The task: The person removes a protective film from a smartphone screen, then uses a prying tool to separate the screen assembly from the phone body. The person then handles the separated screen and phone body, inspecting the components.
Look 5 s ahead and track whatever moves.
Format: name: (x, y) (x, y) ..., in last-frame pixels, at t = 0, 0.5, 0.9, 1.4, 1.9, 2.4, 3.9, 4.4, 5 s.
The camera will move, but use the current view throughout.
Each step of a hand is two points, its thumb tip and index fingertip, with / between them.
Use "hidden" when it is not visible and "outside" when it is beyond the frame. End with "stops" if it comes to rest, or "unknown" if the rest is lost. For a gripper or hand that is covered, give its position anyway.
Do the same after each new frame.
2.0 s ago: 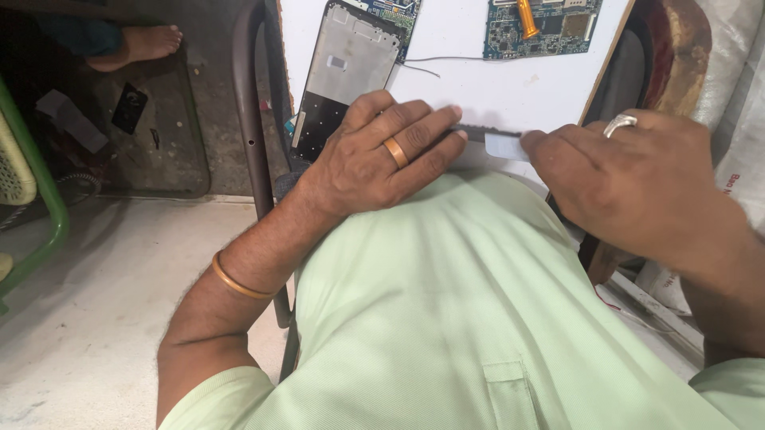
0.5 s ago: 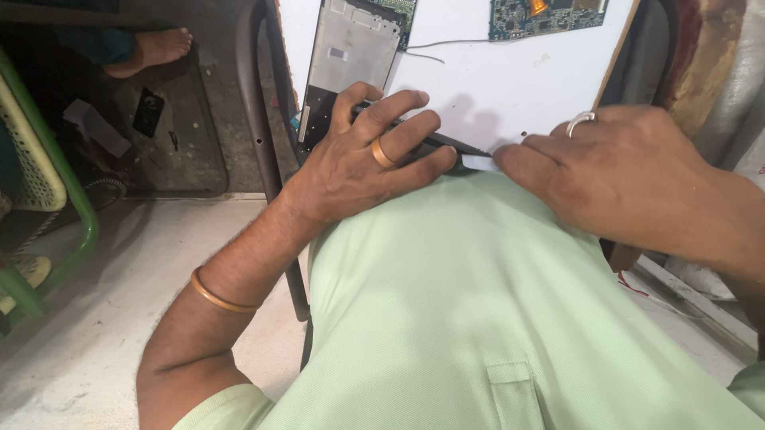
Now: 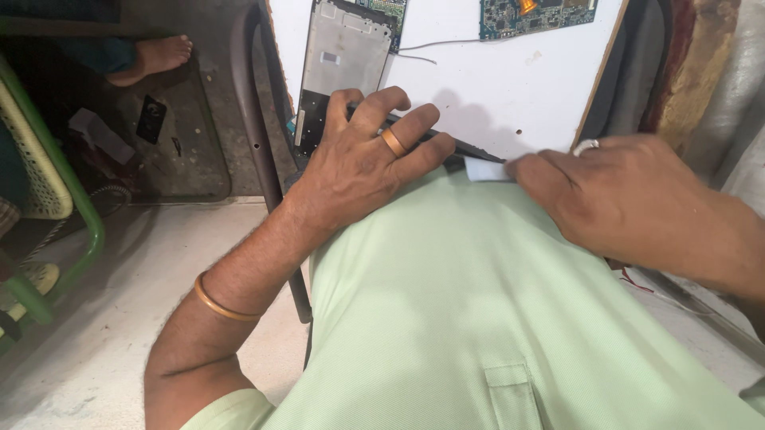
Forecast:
cracked black phone screen with silver back: (430, 141) (434, 145) (434, 149) (450, 135) (459, 129) (458, 142) (438, 108) (436, 106) (440, 100)
phone body frame with copper lining: (432, 133) (436, 138) (439, 138) (452, 128) (461, 120) (460, 134) (439, 95) stops
flexible black printed prying card with pale back: (493, 171) (503, 185) (503, 202) (519, 187) (637, 176) (502, 118) (511, 93) (511, 87) (510, 79)
left hand: (424, 156)/(445, 145) (431, 154)/(440, 145) (436, 158)/(433, 156) (439, 127)/(450, 120) (427, 118)/(450, 113) (441, 142)/(444, 139) (440, 125)/(442, 132) (437, 123)/(443, 130) (429, 111)/(446, 102)
right hand: (551, 182)/(535, 166) (557, 208)/(538, 185) (558, 224)/(525, 193) (560, 203)/(537, 172) (623, 174)/(614, 145) (496, 149)/(498, 131) (503, 140)/(517, 120) (509, 126)/(519, 109) (504, 124)/(513, 98)

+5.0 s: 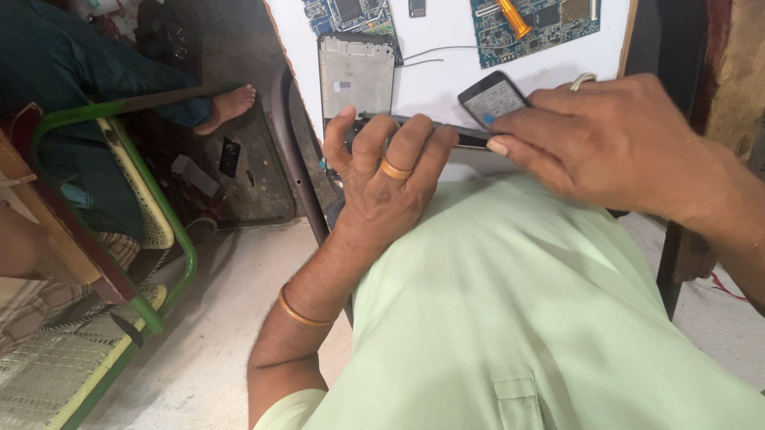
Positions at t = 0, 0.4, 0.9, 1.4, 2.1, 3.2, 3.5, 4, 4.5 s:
cracked black phone screen with silver back: (440, 134) (456, 138) (446, 125) (440, 124) (457, 126) (453, 121) (455, 131) stops
phone body frame with copper lining: (442, 127) (457, 129) (447, 115) (442, 113) (457, 112) (453, 110) (455, 120) stops
flexible black printed prying card with pale back: (502, 110) (569, 128) (523, 130) (487, 131) (530, 133) (502, 131) (556, 148) (551, 144) (571, 160)
left hand: (434, 143)/(446, 135) (433, 140)/(446, 128) (435, 139)/(442, 125) (435, 138)/(442, 124) (431, 136)/(442, 121) (432, 136)/(442, 118) (437, 131)/(441, 124) (430, 136)/(441, 122) (435, 135)/(446, 128)
right hand: (500, 152)/(508, 126) (609, 143)/(563, 90) (576, 166)/(503, 104) (584, 170)/(511, 110) (593, 140)/(583, 113) (581, 144)/(553, 118) (561, 138)/(577, 123) (583, 155)/(576, 138) (568, 159)/(572, 143)

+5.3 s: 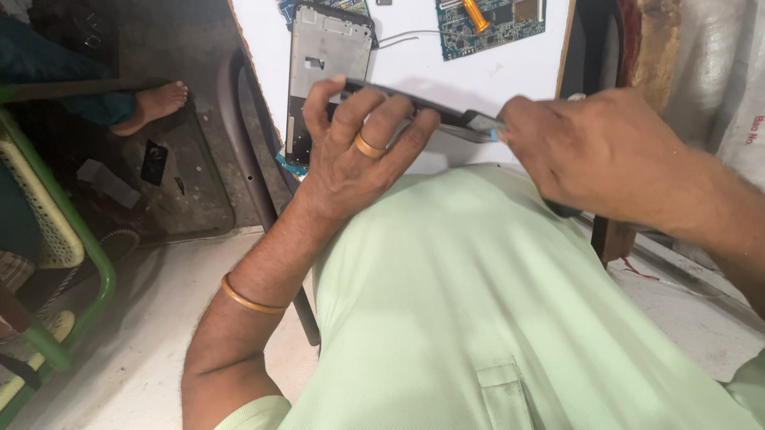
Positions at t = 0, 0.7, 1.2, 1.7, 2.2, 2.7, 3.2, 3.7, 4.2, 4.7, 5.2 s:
cracked black phone screen with silver back: (430, 112) (441, 107) (420, 76) (423, 74) (421, 104) (427, 96) (423, 97) (424, 106) (435, 113) stops
phone body frame with copper lining: (430, 103) (445, 82) (431, 69) (434, 66) (434, 98) (450, 75) hidden hidden hidden hidden hidden
flexible black printed prying card with pale back: (502, 134) (526, 81) (482, 72) (491, 81) (484, 106) (504, 104) (553, 80) (541, 50) (542, 64) (537, 85) (524, 77)
left hand: (418, 126)/(430, 120) (435, 129)/(442, 133) (432, 125)/(442, 112) (445, 119)/(353, 44) (443, 139)/(355, 12) (446, 144)/(386, 12) (444, 149)/(393, 18) (449, 151)/(394, 25) (443, 155)/(420, 43) (443, 156)/(418, 44) (438, 162)/(412, 51)
right hand: (512, 147)/(536, 135) (492, 158)/(511, 83) (463, 110)/(464, 84) (461, 118)/(472, 90) (459, 142)/(468, 115) (471, 137)/(488, 115) (511, 97)/(554, 50) (513, 80)/(521, 59) (511, 71)/(500, 73) (500, 95)/(499, 76) (489, 82)/(484, 66)

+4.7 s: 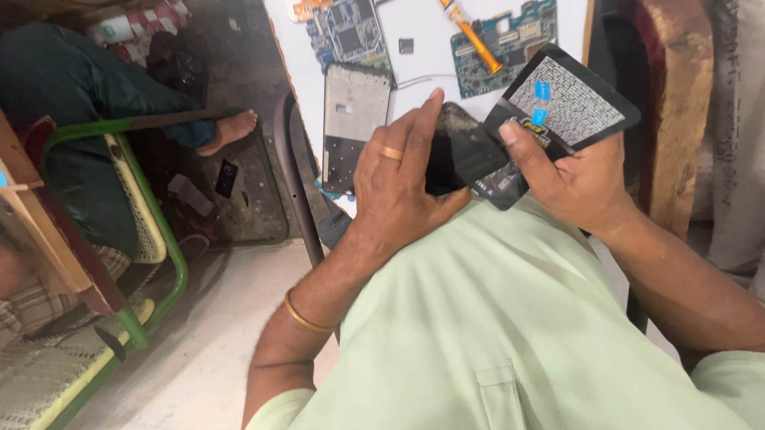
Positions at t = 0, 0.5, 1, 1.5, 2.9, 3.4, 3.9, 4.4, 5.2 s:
cracked black phone screen with silver back: (449, 149) (451, 148) (455, 155) (420, 130) (434, 139) (422, 137) (414, 115) (398, 89) (393, 78)
phone body frame with copper lining: hidden hidden hidden hidden (453, 134) (456, 132) (452, 112) (439, 91) (459, 86)
flexible black printed prying card with pale back: (546, 124) (525, 120) (553, 133) (599, 88) (468, 138) (477, 123) (485, 90) (501, 50) (525, 28)
left hand: (462, 184)/(435, 89) (458, 190)/(431, 94) (467, 188)/(441, 105) (446, 170)/(391, 72) (465, 180)/(391, 77) (412, 174)/(417, 87) (423, 122)/(412, 64) (403, 92)/(392, 41) (389, 88)/(382, 43)
right hand: (510, 133)/(511, 115) (500, 121)/(496, 107) (518, 134)/(522, 123) (564, 97)/(583, 69) (465, 171)/(474, 140) (469, 156)/(479, 135) (465, 123)/(471, 109) (460, 88)/(467, 73) (487, 58)/(492, 53)

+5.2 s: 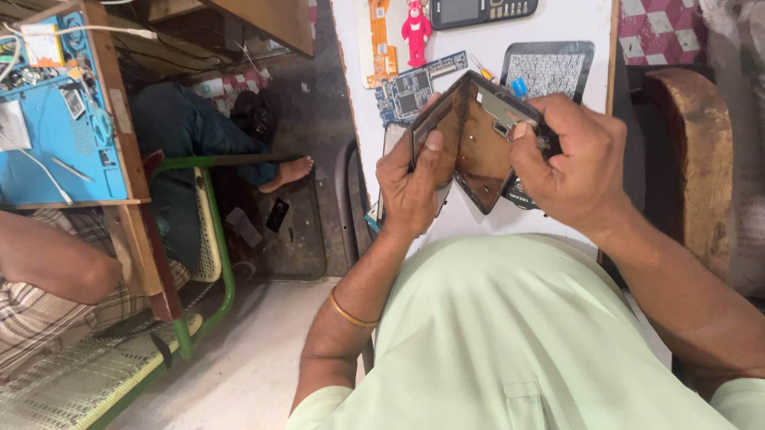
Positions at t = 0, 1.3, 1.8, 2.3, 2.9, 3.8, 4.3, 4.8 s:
cracked black phone screen with silver back: (439, 131) (385, 158) (338, 158) (372, 157) (327, 159) (414, 181) (433, 154) (489, 110)
phone body frame with copper lining: (494, 141) (445, 129) stops
flexible black printed prying card with pale back: (543, 102) (502, 398) (407, 293) (491, 193) (506, 203) stops
left hand: (435, 139)/(432, 105) (358, 136)/(376, 124) (288, 137)/(306, 121) (342, 139)/(359, 129) (289, 144)/(299, 126) (344, 136)/(344, 122) (319, 147)/(322, 142) (412, 147)/(413, 136)
right hand: (518, 121)/(522, 117) (529, 375)/(483, 355) (458, 322)/(447, 298) (482, 197)/(470, 147) (453, 199)/(448, 181) (462, 215)/(458, 209) (486, 184)/(482, 179) (532, 124)/(518, 131)

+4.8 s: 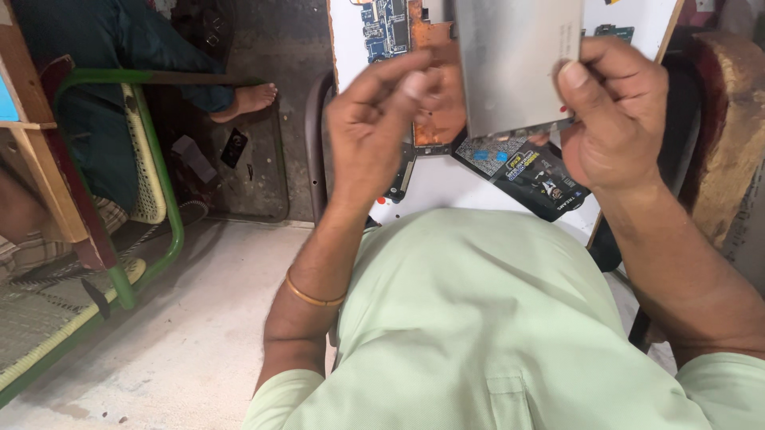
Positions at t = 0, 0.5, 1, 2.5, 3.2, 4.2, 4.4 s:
cracked black phone screen with silver back: (520, 48) (481, 63) (476, 65) (469, 92) (471, 84) (633, 40) (629, 42)
left hand: (415, 88)/(417, 73) (436, 107)/(440, 88) (437, 124)/(441, 107) (414, 108)/(395, 73) (425, 118)/(402, 97) (421, 30)/(398, 6) (417, 17)/(401, 21)
right hand: (573, 74)/(550, 81) (540, 92)/(512, 87) (539, 96)/(517, 69) (543, 163)/(466, 170) (495, 135)/(479, 111) (662, 39)/(644, 23) (657, 39)/(638, 33)

